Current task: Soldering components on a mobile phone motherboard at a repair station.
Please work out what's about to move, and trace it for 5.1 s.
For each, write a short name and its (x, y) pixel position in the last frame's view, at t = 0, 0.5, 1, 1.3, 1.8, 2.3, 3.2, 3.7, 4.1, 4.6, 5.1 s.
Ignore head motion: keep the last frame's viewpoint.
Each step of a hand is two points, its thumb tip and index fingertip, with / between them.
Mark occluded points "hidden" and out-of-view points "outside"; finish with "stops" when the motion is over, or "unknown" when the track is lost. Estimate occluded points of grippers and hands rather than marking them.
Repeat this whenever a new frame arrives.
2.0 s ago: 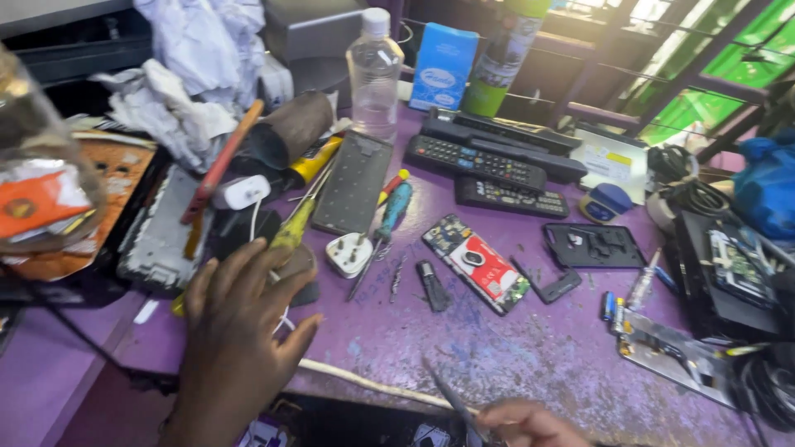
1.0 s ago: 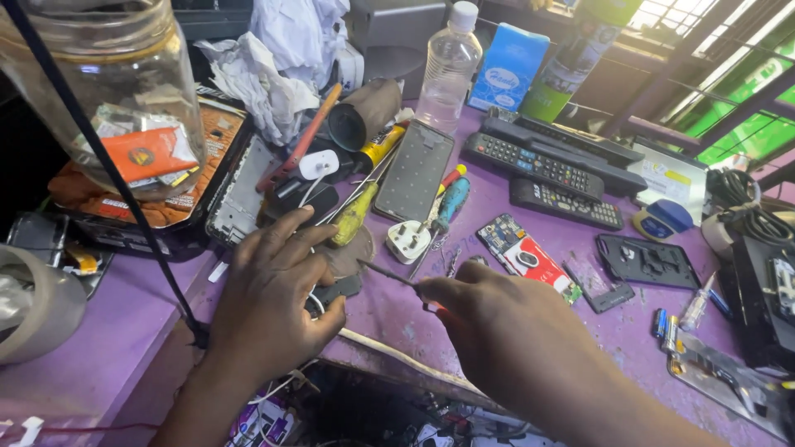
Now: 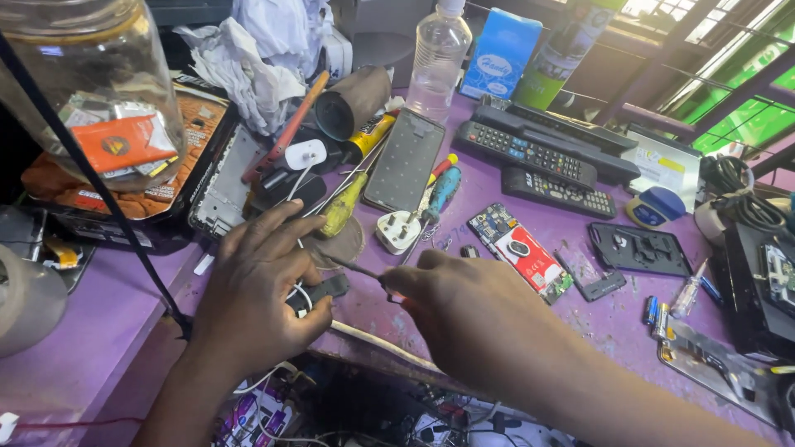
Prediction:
soldering iron with glowing red handle: (393, 286) (389, 283) (390, 288) (394, 289) (432, 287) (426, 302) (403, 309) (404, 312) (404, 314) (401, 312) (389, 305)
right hand: (407, 301)/(383, 290) (406, 296)/(380, 291) (429, 300)/(399, 306) (439, 298)/(398, 301) (451, 302)/(437, 286) (445, 310)/(435, 311) (414, 332)/(405, 317) (413, 338)/(404, 321) (419, 340)/(418, 304) (422, 329)/(413, 319) (403, 325)/(398, 308)

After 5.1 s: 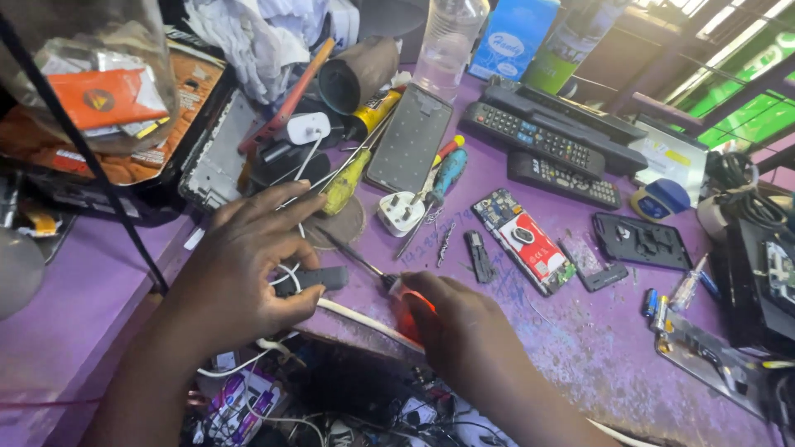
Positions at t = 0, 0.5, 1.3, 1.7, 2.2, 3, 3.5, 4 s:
soldering iron with glowing red handle: (393, 286) (388, 291) (386, 289) (378, 282) (383, 286) (401, 290) (398, 283) (437, 268)
right hand: (407, 306)/(401, 288) (395, 323)/(396, 289) (393, 326)/(394, 284) (399, 324)/(390, 278) (396, 325)/(393, 285) (421, 294)/(414, 326) (421, 293)/(409, 311) (464, 277)/(449, 267)

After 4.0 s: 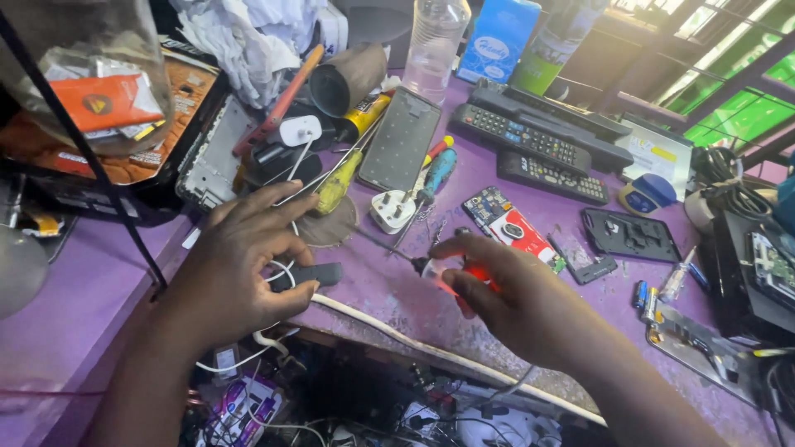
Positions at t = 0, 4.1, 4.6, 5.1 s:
soldering iron with glowing red handle: (424, 267) (687, 261) (711, 245) (703, 250)
small twisted bundle of solder wire: (436, 235) hidden (643, 296) (638, 301)
right hand: (449, 274)/(436, 266) (699, 323)/(674, 304) (674, 298)/(698, 277) (662, 302)/(694, 279)

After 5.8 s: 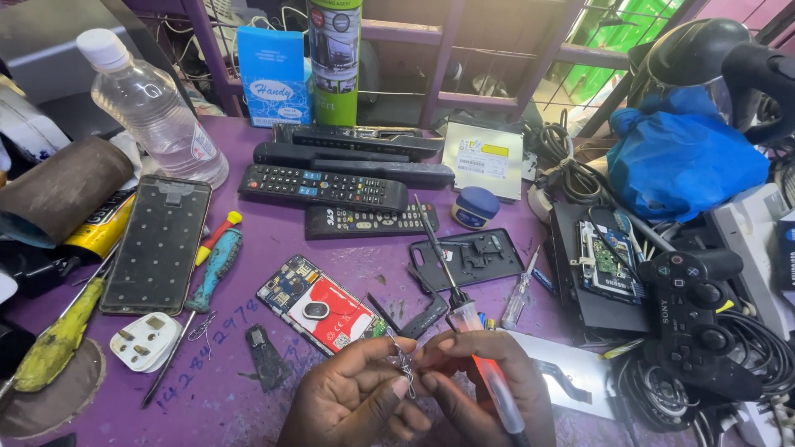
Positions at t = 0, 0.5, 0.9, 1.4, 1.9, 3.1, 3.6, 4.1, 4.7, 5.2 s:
soldering iron with glowing red handle: (461, 303) (451, 313) (451, 329) (478, 347) (465, 324) (448, 323) (462, 335) (459, 327) (464, 319) (467, 315)
small twisted bundle of solder wire: (405, 366) (417, 386) hidden hidden hidden (432, 400) (432, 408) (434, 410) (435, 413) (448, 417)
left hand: (405, 382)/(415, 349) (421, 403)/(415, 383) (419, 408)/(426, 407) (430, 410)/(442, 412) (431, 401)/(438, 396) (432, 396)/(433, 401) (431, 414)/(435, 391) (430, 403)/(442, 410) (430, 404)/(420, 407) (439, 412)/(433, 410)
right hand: (428, 379)/(443, 349) (430, 393)/(438, 362) (468, 420)/(450, 382) (469, 404)/(446, 410) (466, 416)/(454, 378) (438, 402)/(437, 376) (458, 414)/(448, 402) (454, 418)/(452, 390) (444, 411)/(453, 381) (447, 408)/(456, 372)

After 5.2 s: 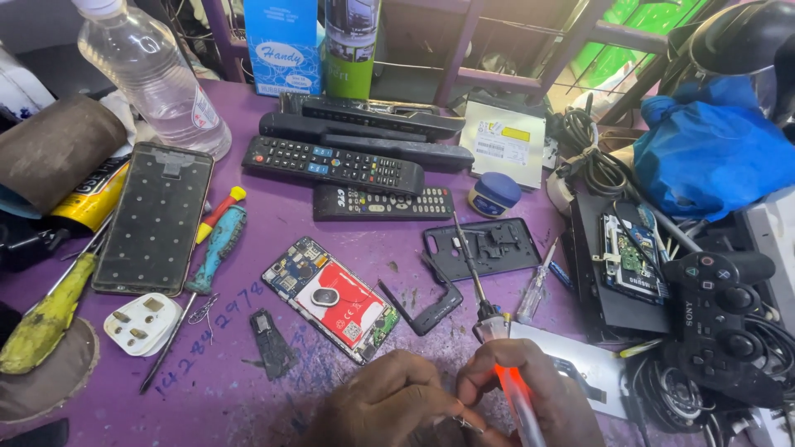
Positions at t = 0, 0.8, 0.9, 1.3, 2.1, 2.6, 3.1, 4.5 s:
soldering iron with glowing red handle: (489, 314) (563, 392) (573, 404) (559, 403) (561, 413) (553, 409) (553, 409) (471, 231)
small twisted bundle of solder wire: (467, 423) (385, 349) (397, 355) (406, 365) (412, 363) (411, 361) (412, 358) (309, 213)
left hand: (457, 418)/(450, 414) (400, 367)/(394, 349) (408, 374)/(401, 356) (414, 383)/(405, 363) (417, 382)/(410, 357) (414, 383)/(405, 355) (415, 380)/(406, 353) (321, 229)/(321, 222)
right hand: (465, 413)/(476, 375) (598, 376)/(572, 371) (595, 413)/(568, 403) (607, 408)/(563, 398) (589, 416)/(572, 404) (594, 422)/(564, 399) (590, 420)/(560, 397) (509, 219)/(485, 218)

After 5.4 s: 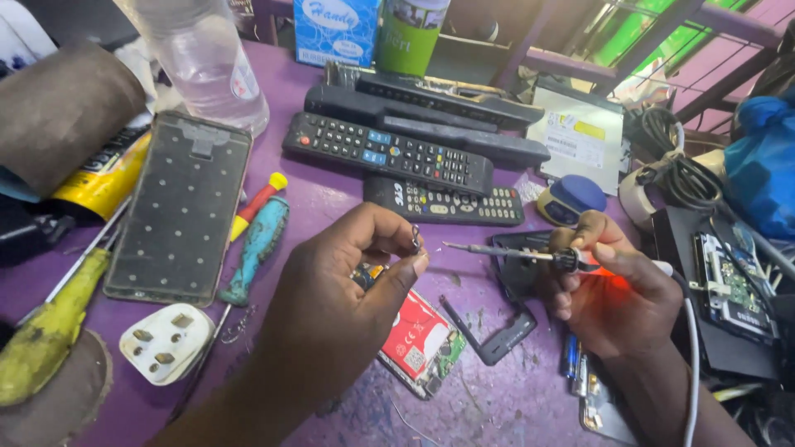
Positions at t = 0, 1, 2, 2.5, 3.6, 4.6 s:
small twisted bundle of solder wire: (416, 238) (420, 250) stops

